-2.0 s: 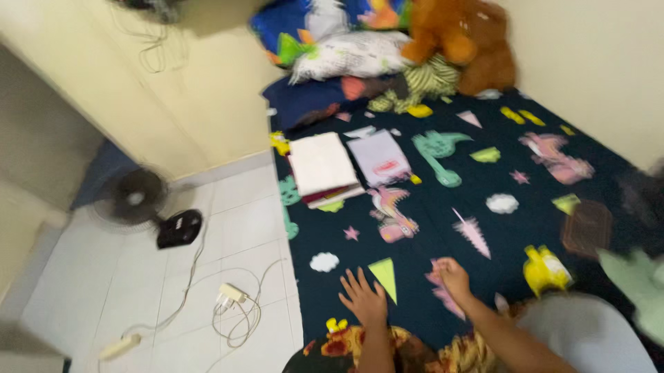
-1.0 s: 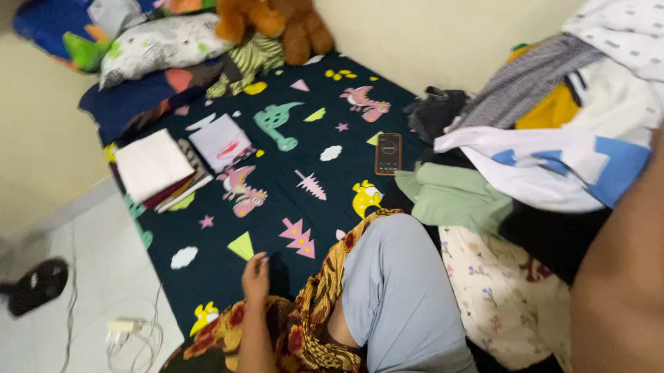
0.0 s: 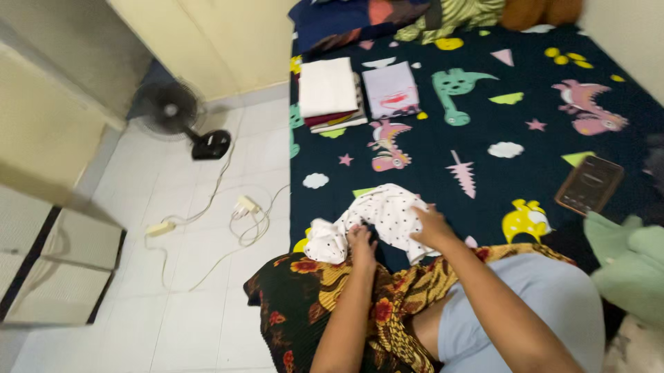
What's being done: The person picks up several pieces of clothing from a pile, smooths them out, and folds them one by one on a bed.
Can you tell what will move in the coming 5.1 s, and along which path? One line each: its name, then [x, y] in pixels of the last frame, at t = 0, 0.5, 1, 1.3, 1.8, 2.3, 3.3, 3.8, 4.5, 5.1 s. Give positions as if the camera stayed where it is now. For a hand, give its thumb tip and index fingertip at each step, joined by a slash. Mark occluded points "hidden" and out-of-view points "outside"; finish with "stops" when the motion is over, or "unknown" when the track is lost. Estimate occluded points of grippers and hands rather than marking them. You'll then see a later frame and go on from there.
white polka-dot shirt: [379, 216] [388, 219] [368, 227] [368, 228] [367, 229] [374, 232] [380, 221] [375, 216] [355, 232] [354, 243]
black remote control: hidden hidden hidden hidden hidden hidden hidden [647, 220] [467, 198] [422, 218]
left hand: [363, 223]/[355, 221] [391, 235]/[377, 205] [401, 239]/[394, 220] [394, 230]/[387, 216] [389, 231]/[386, 222] [387, 234]/[389, 228] [397, 225]/[395, 217] [406, 220]/[408, 209] [384, 221]/[376, 204] [423, 254]/[424, 247]
right hand: [413, 238]/[413, 209] [436, 195]/[426, 187] [406, 215]/[395, 209] [515, 208]/[517, 190] outside [550, 328]/[553, 324] [660, 187]/outside [621, 229]/[658, 208] [509, 154]/[492, 163] [425, 184]/[421, 174]

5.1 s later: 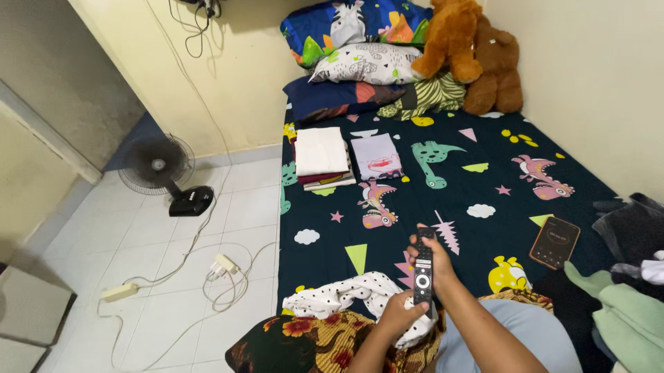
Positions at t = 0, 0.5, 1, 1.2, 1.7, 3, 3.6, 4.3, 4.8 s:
white polka-dot shirt: [358, 295] [351, 291] [377, 286] [383, 282] [385, 283] [386, 287] stops
black remote control: [423, 269] [402, 247] [449, 238] [436, 240] [440, 238] [443, 241] [437, 243] stops
left hand: [426, 307]/[426, 300] [413, 274]/[410, 277] [397, 242]/[402, 234] [415, 238]/[419, 229] [437, 249]/[431, 237] [431, 253]/[437, 245] [427, 255]/[430, 245] stops
right hand: [424, 237]/[420, 228] [403, 255]/[397, 245] [453, 236]/[440, 231] [441, 240]/[430, 239] [445, 239]/[433, 238] [448, 236]/[435, 237] [442, 244]/[429, 234] [440, 242]/[428, 242] [438, 244]/[426, 244]

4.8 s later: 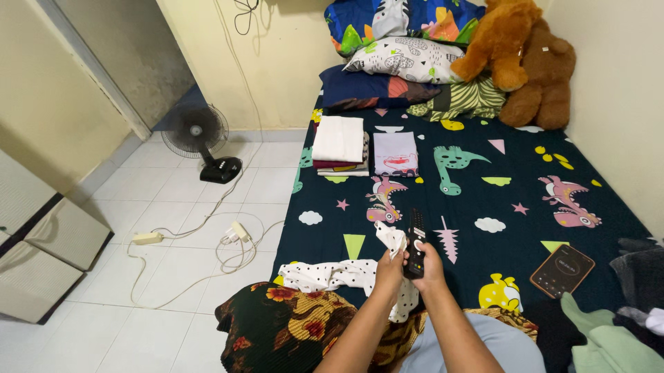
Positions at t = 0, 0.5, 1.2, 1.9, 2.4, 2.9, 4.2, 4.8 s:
white polka-dot shirt: [357, 274] [356, 274] [361, 268] [361, 268] [373, 268] [375, 280] [444, 256] [477, 239]
black remote control: [416, 243] [416, 243] [480, 242] hidden hidden hidden hidden hidden
left hand: [402, 251]/[408, 244] [401, 251]/[407, 243] [396, 250]/[402, 247] [383, 251]/[390, 246] [380, 243]/[386, 239] [380, 248]/[393, 240] [402, 218]/[406, 206] [441, 269]/[446, 235]
right hand: [419, 243]/[408, 241] [420, 243]/[408, 242] [482, 239]/[476, 235] [577, 296]/[605, 299] [558, 288]/[594, 280] [397, 262]/[391, 249] [483, 226]/[477, 211] [516, 194]/[520, 177]

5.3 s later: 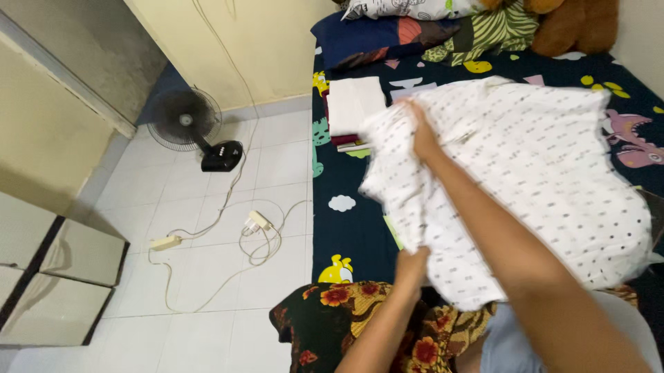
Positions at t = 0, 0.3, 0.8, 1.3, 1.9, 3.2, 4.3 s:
white polka-dot shirt: [514, 186] [433, 217] [425, 216] [463, 232] [499, 127] [479, 213] [465, 190]
left hand: [426, 251]/[427, 245] [398, 263]/[401, 263] [395, 249]/[393, 237] [325, 258]/[338, 248] [331, 69]/[347, 62] [377, 255]/[383, 260] [372, 227]/[378, 212]
right hand: [379, 131]/[380, 96] [386, 242]/[379, 231] [438, 256]/[407, 278] [606, 207]/[587, 193] outside/[655, 32] [632, 247]/[629, 237] [525, 222]/[546, 188]

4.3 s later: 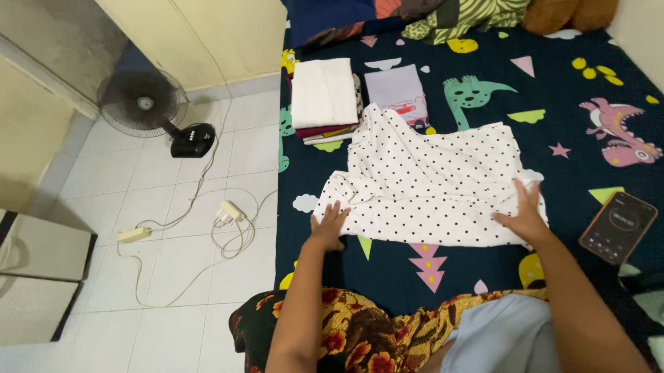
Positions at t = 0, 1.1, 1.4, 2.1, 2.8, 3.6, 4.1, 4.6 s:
white polka-dot shirt: [431, 184] [418, 214] [415, 218] [422, 211] [422, 215] [427, 221] [426, 244] [425, 243]
left hand: [335, 226]/[341, 210] [317, 242]/[306, 221] [315, 241]/[320, 220] [322, 222]/[318, 211] [343, 159]/[338, 169] [319, 204]/[322, 165] [329, 238]/[327, 217] [325, 249]/[311, 239]
right hand: [492, 217]/[516, 180] [510, 226]/[528, 212] [487, 237]/[483, 219] [509, 219]/[505, 196] [495, 168]/[495, 166] [548, 184]/[540, 176] [534, 224]/[533, 227] [538, 248]/[537, 239]

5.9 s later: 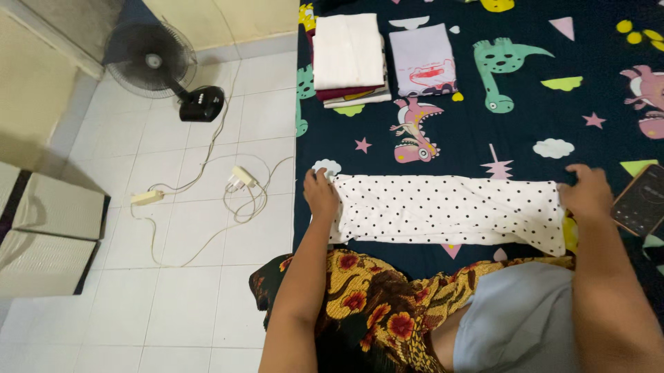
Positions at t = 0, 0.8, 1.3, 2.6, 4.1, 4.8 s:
white polka-dot shirt: [446, 210] [434, 209] [435, 205] [445, 208] [446, 203] [406, 208]
left hand: [332, 185]/[327, 172] [384, 236]/[389, 227] [384, 235]/[384, 227] [379, 210]/[371, 187] [502, 217]/[505, 189] [447, 229]/[439, 211]
right hand: [549, 188]/[561, 178] [504, 224]/[507, 204] [561, 209]/[559, 198] [535, 223]/[534, 212] [537, 179]/[530, 177] [463, 192]/[459, 187]

